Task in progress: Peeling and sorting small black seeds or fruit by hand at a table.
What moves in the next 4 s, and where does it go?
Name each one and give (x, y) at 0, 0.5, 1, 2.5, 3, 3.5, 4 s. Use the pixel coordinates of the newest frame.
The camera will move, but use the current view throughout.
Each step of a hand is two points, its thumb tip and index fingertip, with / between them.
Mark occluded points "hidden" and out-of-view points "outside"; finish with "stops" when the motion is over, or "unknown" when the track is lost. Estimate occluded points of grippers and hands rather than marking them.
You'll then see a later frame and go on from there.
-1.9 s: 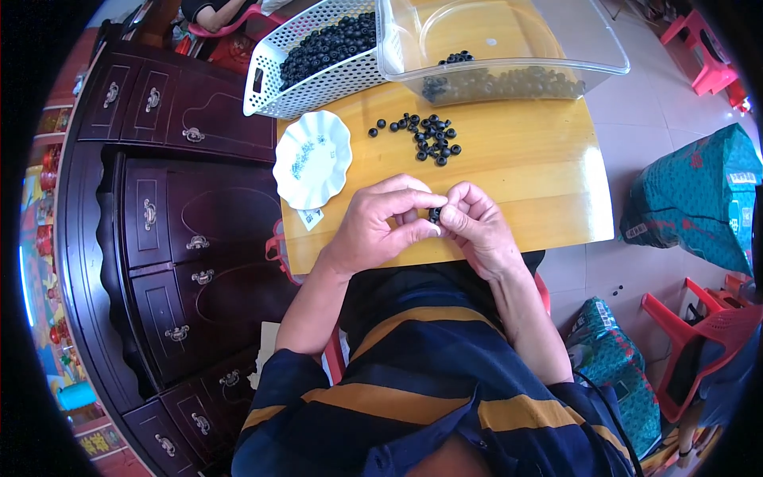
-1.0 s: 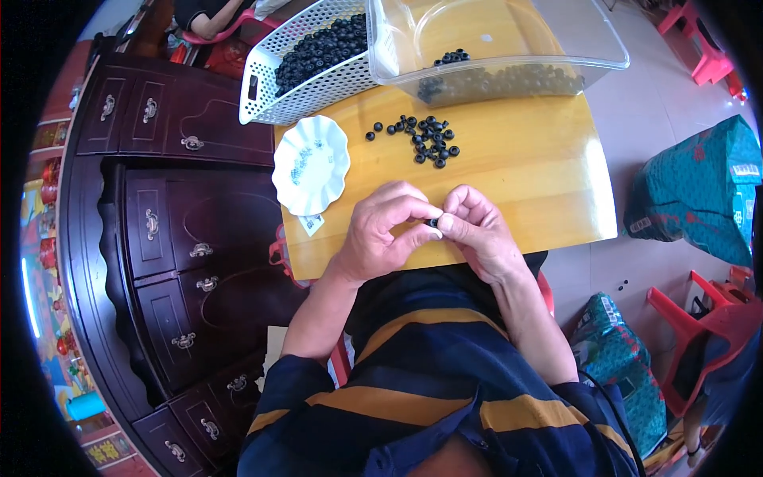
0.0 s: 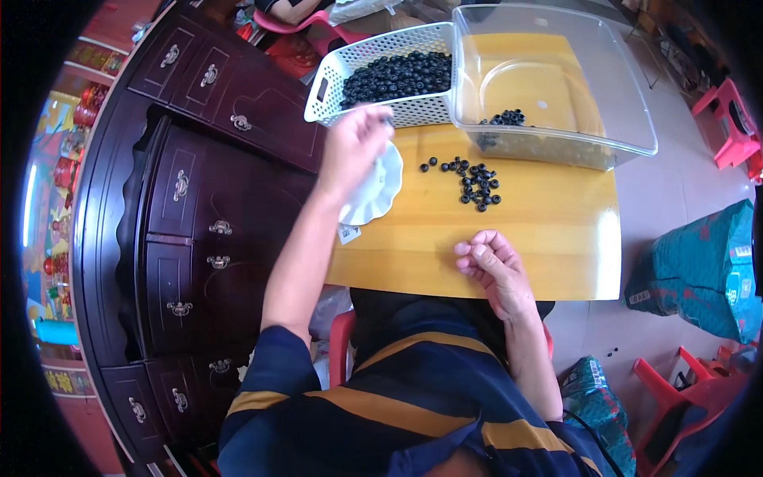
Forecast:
black round bead: (424, 167) (424, 167) (456, 231) (474, 242) (471, 244) (470, 246) (462, 258)
left hand: (390, 135)/(392, 119) (418, 171)/(417, 159) (450, 231)/(451, 222) (374, 180)/(378, 174) (426, 219)/(434, 215) (460, 247)/(465, 243) (457, 265)/(455, 248)
right hand: (478, 246)/(474, 243) (475, 246)/(473, 245) (473, 243)/(468, 240) (481, 244)/(473, 236) (477, 247)/(469, 236) (471, 247)/(469, 238) (463, 260)/(462, 251)

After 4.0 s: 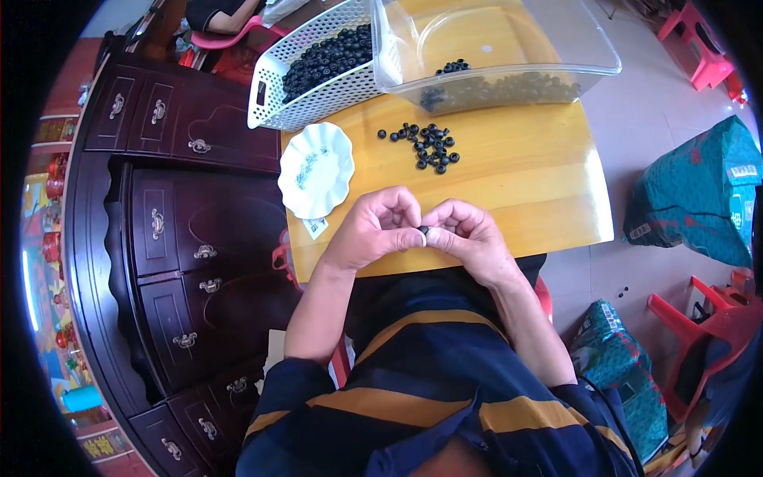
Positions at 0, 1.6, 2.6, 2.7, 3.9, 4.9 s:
black round bead: (423, 230) (438, 212) (430, 220) (431, 220) (426, 240) hidden
small black plastic insert: hidden (424, 189) (421, 221) (422, 221) hidden hidden
left hand: (423, 238)/(418, 220) (417, 190)/(410, 184) (428, 231)/(420, 220) (426, 230)/(419, 219) (426, 260)/(426, 239) (308, 109)/(307, 90)
right hand: (428, 231)/(426, 222) (446, 215)/(439, 204) (439, 221)/(434, 210) (439, 221)/(434, 210) (432, 237)/(445, 229) (431, 222)/(434, 222)

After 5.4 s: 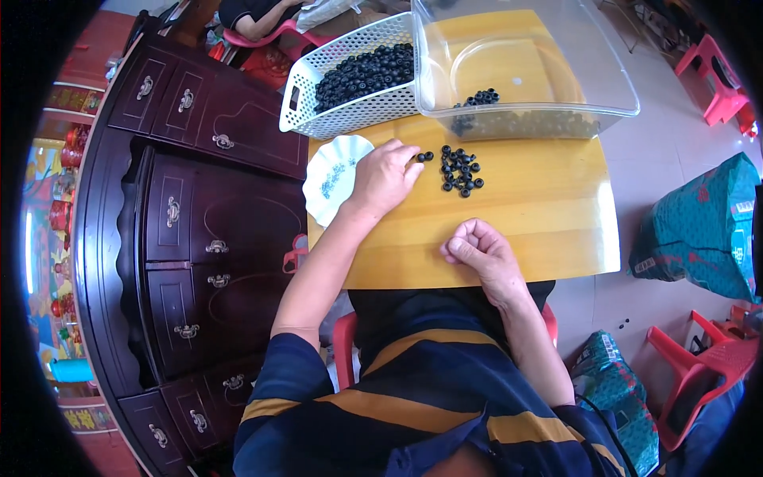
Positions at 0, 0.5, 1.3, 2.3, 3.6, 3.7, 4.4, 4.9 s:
black round bead: (421, 157) (453, 226) (467, 230) stops
left hand: (419, 165)/(417, 153) (449, 232)/(449, 221) (352, 171)/(352, 164) (360, 174)/(360, 171) (457, 230)/(452, 224) (456, 230)/(453, 224) (449, 198)/(452, 189) (456, 196)/(459, 189)
right hand: (454, 238)/(456, 242) (466, 228)/(456, 228) (474, 224)/(461, 225) (472, 225)/(458, 217) (475, 225)/(463, 222) (473, 226)/(461, 222) (477, 222)/(465, 219) (477, 225)/(467, 220)

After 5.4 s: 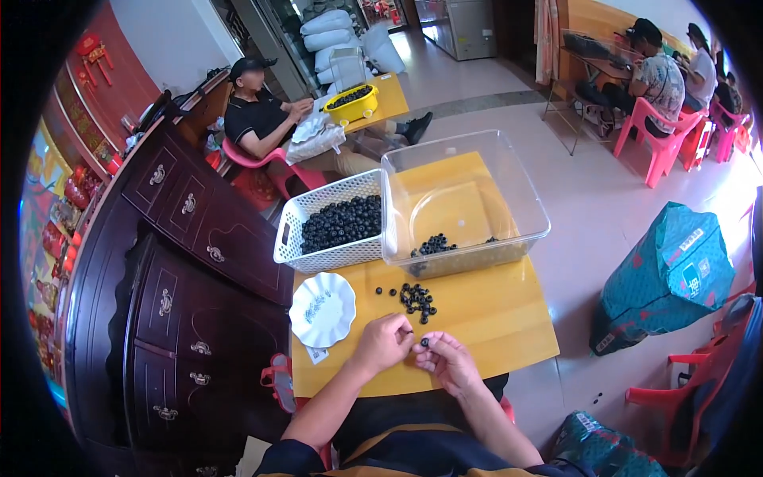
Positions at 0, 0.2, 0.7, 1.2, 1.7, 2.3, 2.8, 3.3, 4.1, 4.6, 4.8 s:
black round bead: (424, 342) (424, 343) (425, 343) (417, 346) (417, 347) (415, 351) (413, 355) (415, 353) (408, 365) (407, 366) (398, 336)
small black plastic insert: (409, 332) (410, 344) (410, 345) (410, 347) (412, 348) hidden hidden hidden hidden hidden hidden
left hand: (411, 335)/(407, 331) (411, 346)/(407, 343) (405, 347)/(407, 340) (413, 352)/(408, 344) (414, 353)/(408, 347) (412, 360)/(402, 354) (410, 362)/(401, 356) (412, 360)/(403, 357) (412, 378)/(408, 365) (413, 378)/(412, 368) (397, 343)/(400, 333)
right hand: (433, 340)/(425, 338) (433, 340)/(425, 339) (433, 340)/(426, 339) (427, 343)/(420, 340) (425, 345)/(418, 343) (421, 351)/(418, 346) (419, 353)/(415, 349) (421, 351)/(419, 347) (413, 362)/(422, 352) (413, 364)/(423, 356) (416, 354)/(423, 352)

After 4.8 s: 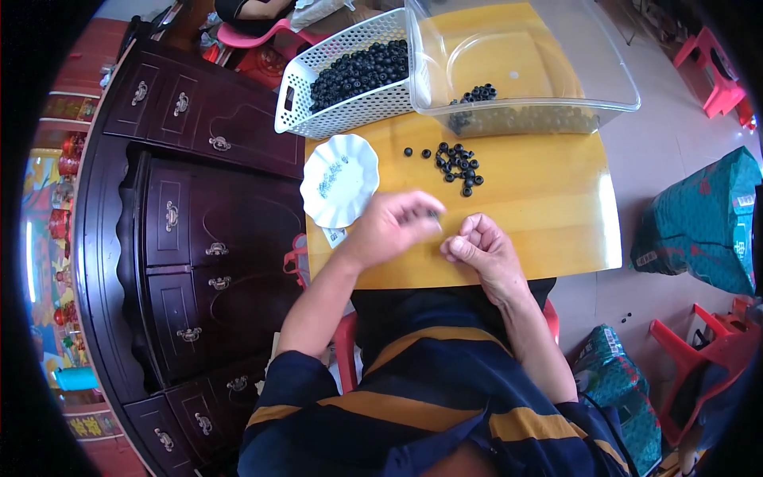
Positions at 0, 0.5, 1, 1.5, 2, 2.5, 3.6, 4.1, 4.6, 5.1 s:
black round bead: (426, 153) (426, 153) (425, 164) (460, 229) (462, 227) (459, 229) (459, 234) hidden hidden hidden
left hand: (429, 222)/(433, 210) (381, 132)/(383, 120) (423, 172)/(424, 159) (456, 237)/(463, 223) (335, 162)/(334, 154) (343, 165)/(342, 159) (343, 175)/(344, 171) (433, 232)/(436, 227) (448, 255)/(456, 240) (445, 239)/(442, 237)
right hand: (454, 239)/(463, 236) (458, 232)/(464, 233) (461, 230)/(462, 230) (473, 227)/(471, 226) (471, 225)/(462, 216) (470, 224)/(461, 218) (465, 227)/(458, 225) (459, 228)/(450, 239) (452, 241)/(448, 248) (452, 234)/(450, 236)

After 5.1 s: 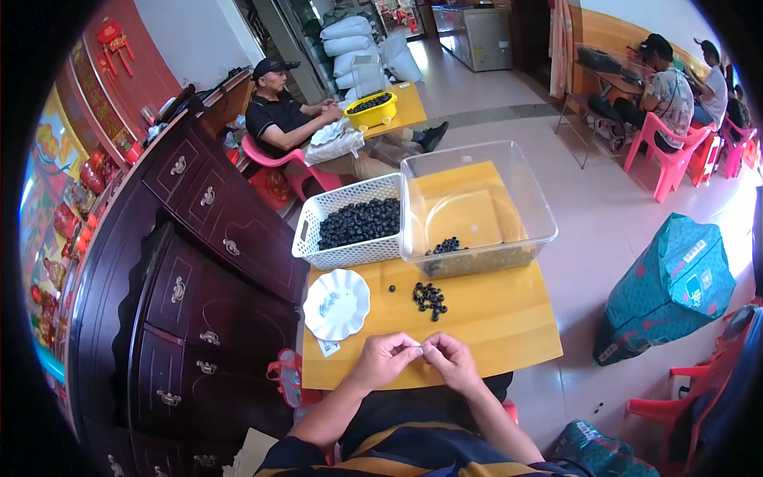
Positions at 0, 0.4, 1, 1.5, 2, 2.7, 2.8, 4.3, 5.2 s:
tiny metal springs: (422, 347) (428, 346) (426, 345) (426, 346) (425, 344) (427, 345) (426, 345) (428, 342) (434, 337)
left hand: (420, 350)/(418, 349) (421, 347)/(419, 354) (422, 344)/(420, 345) (371, 308)/(366, 308) (405, 338)/(407, 330) (422, 344)/(421, 348) (422, 343)/(420, 348) (425, 344)/(426, 338) (430, 339)/(430, 334)
right hand: (425, 347)/(424, 350) (428, 350)/(429, 349) (428, 346)/(424, 351) (428, 344)/(427, 349) (430, 343)/(427, 349) (431, 344)/(430, 347) (431, 344)/(430, 347) (435, 341)/(431, 343) (452, 332)/(445, 333)

